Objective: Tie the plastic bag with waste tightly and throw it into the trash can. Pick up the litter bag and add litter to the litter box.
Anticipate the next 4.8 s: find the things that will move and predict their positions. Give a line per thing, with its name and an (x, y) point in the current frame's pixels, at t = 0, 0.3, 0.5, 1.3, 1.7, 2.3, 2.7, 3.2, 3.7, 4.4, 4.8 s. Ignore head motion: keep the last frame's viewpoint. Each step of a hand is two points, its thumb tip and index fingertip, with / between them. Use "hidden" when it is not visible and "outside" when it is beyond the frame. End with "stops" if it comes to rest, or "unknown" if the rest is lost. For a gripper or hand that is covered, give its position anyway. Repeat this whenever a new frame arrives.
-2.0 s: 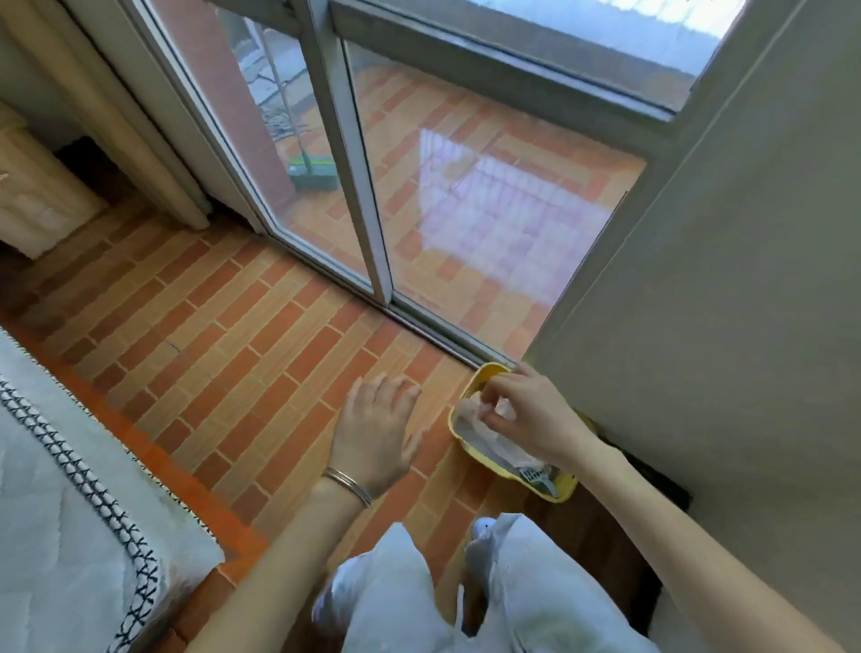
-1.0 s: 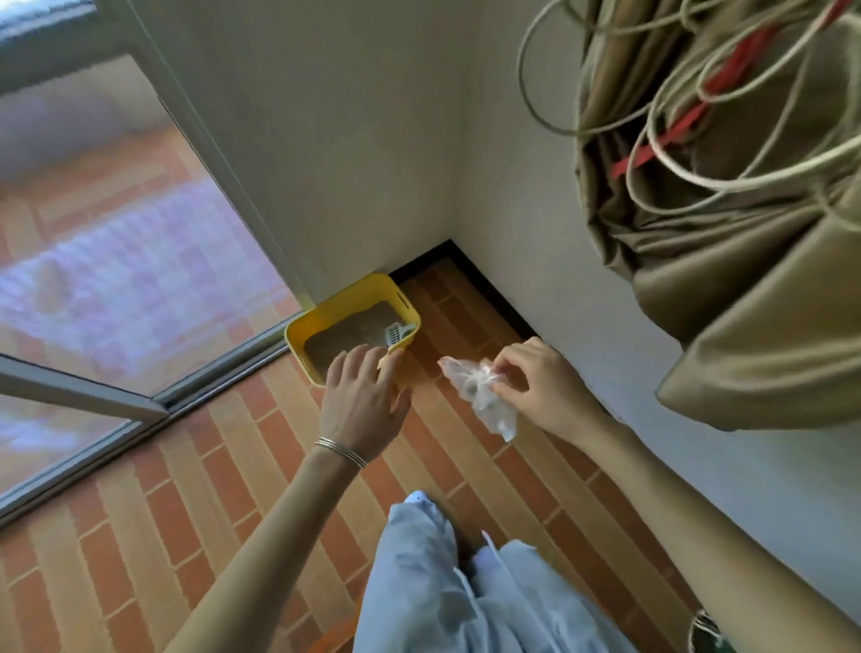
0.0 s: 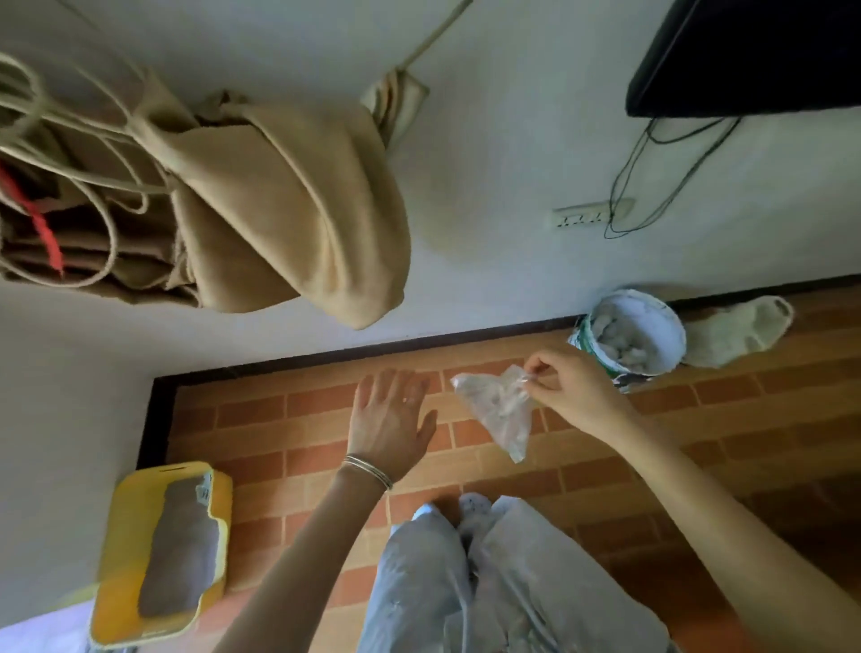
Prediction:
small tied translucent white waste bag: (499, 407) (557, 434) (592, 439) (692, 413) (681, 372) (665, 343) (649, 344) (640, 341) stops
left hand: (430, 412)/(419, 392) (497, 395)/(486, 375) (565, 386)/(549, 367) (752, 337)/(726, 321) (767, 294)/(735, 286) (770, 283)/(743, 276) (745, 309)/(729, 296) (767, 300)/(736, 293) outside/(837, 263) outside outside
right hand: (523, 388)/(524, 381) (592, 388)/(596, 383) (673, 389)/(673, 381) (852, 337)/(853, 333) (841, 283)/(837, 280) (809, 249)/(804, 250) (775, 263)/(769, 262) (821, 285)/(808, 265) outside outside outside

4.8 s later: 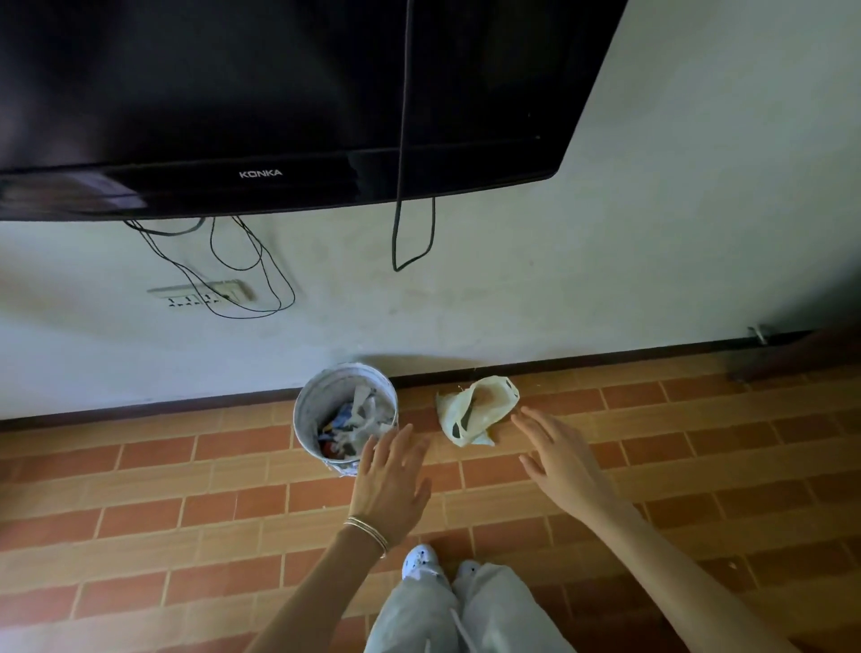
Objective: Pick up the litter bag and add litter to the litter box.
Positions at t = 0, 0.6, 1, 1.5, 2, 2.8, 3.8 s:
pale yellow cat litter bag: (476, 411) (476, 411) (476, 411) (476, 411) (476, 411) (481, 402) (539, 419)
left hand: (424, 491)/(422, 451) (446, 465)/(443, 421) (513, 455)/(495, 419) (517, 448)/(501, 421) (497, 460)/(485, 437) (488, 469)/(477, 447) (547, 487)/(513, 471)
right hand: (520, 465)/(514, 421) (534, 437)/(518, 404) (576, 407)/(553, 386) (542, 410)/(523, 396) (502, 425)/(489, 411) (499, 421)/(495, 420) (542, 448)/(539, 456)

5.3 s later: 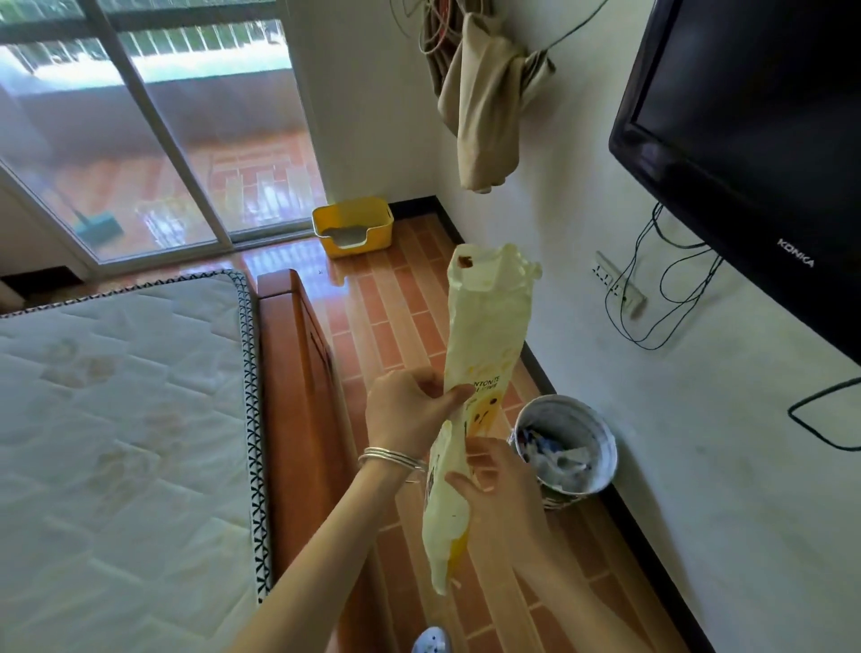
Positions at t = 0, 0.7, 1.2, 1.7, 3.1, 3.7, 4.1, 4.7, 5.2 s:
pale yellow cat litter bag: (474, 397) (458, 259) (414, 221) (344, 165) (315, 95) (296, 102) (305, 100) (315, 123) (329, 166)
left hand: (476, 383)/(453, 401) (458, 235)/(441, 258) (414, 229)/(407, 208) (357, 226)/(350, 205) (325, 153)/(323, 149) (304, 143)/(302, 140) (310, 136)/(308, 134) (320, 154)/(318, 152) (331, 191)/(329, 191)
right hand: (446, 476)/(457, 447) (452, 318)/(462, 315) (426, 246)/(430, 240) (363, 184)/(365, 180) (318, 104)/(323, 106) (303, 103)/(306, 104) (310, 103)/(312, 103) (319, 129)/(321, 130) (336, 176)/(336, 177)

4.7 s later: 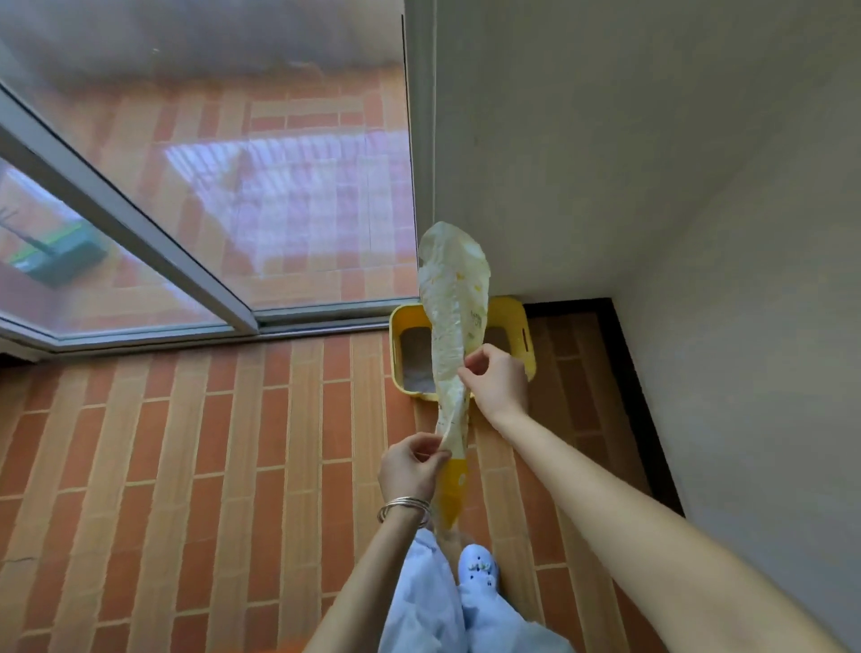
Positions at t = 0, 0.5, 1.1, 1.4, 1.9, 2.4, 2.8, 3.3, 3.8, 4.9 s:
pale yellow cat litter bag: (453, 353) (451, 348) (465, 347) (449, 346) (444, 360) (445, 363) (448, 360) (451, 365) (451, 363) (467, 366)
left hand: (452, 451)/(448, 442) (446, 419)/(441, 412) (455, 411)/(450, 403) (451, 408)/(445, 400) (443, 397)/(442, 388) (437, 426)/(438, 414) (455, 432)/(446, 414) (454, 430)/(450, 423) (465, 432)/(451, 417) (464, 429)/(463, 415)
right hand: (461, 364)/(465, 364) (463, 389)/(462, 382) (456, 460)/(454, 441) (447, 465)/(453, 444) (455, 435)/(453, 436) (458, 423)/(458, 423) (456, 407)/(459, 405) (458, 387)/(463, 387) (461, 377)/(466, 376) (475, 382)/(479, 382)

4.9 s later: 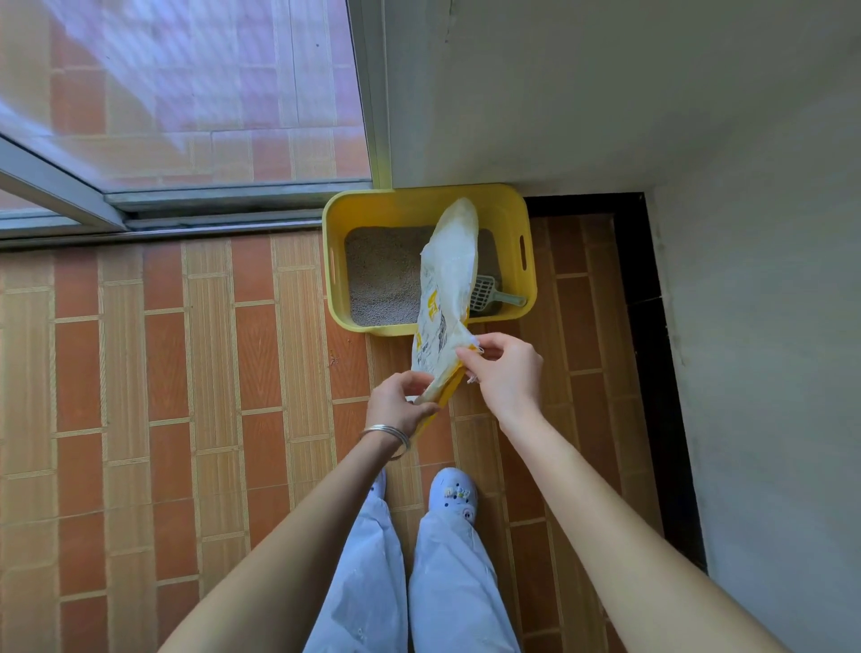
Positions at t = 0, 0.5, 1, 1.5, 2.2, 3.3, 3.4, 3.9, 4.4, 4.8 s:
pale yellow cat litter bag: (445, 310) (438, 319) (435, 319) (431, 325) (431, 344) (429, 367) (427, 364) (412, 360) (422, 333) (421, 346)
left hand: (436, 408)/(434, 386) (447, 349)/(430, 349) (437, 383)/(432, 376) (432, 405)/(429, 396) (444, 357)/(422, 344) (442, 314)/(417, 297) (455, 277)/(409, 261) (420, 300)/(419, 293) (450, 347)/(439, 329) (419, 320)/(423, 314)
right hand: (460, 345)/(465, 343) (440, 408)/(444, 403) (470, 410)/(451, 384) (432, 358)/(441, 350) (435, 400)/(430, 398) (439, 346)/(442, 340) (438, 351)/(439, 345) (442, 323)/(436, 306) (441, 301)/(441, 285) (431, 339)/(423, 320)

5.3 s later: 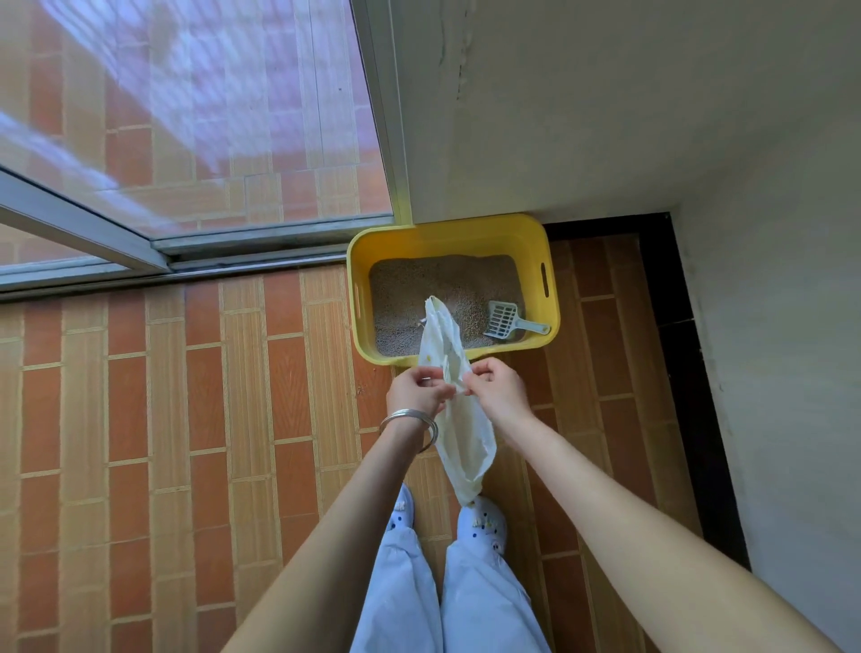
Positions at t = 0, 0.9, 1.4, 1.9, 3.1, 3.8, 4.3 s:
pale yellow cat litter bag: (455, 400) outside hidden hidden hidden hidden hidden
left hand: (454, 393)/(446, 378) (544, 604)/(570, 538) unknown
right hand: (466, 375)/(467, 374) (693, 635)/(703, 584) unknown

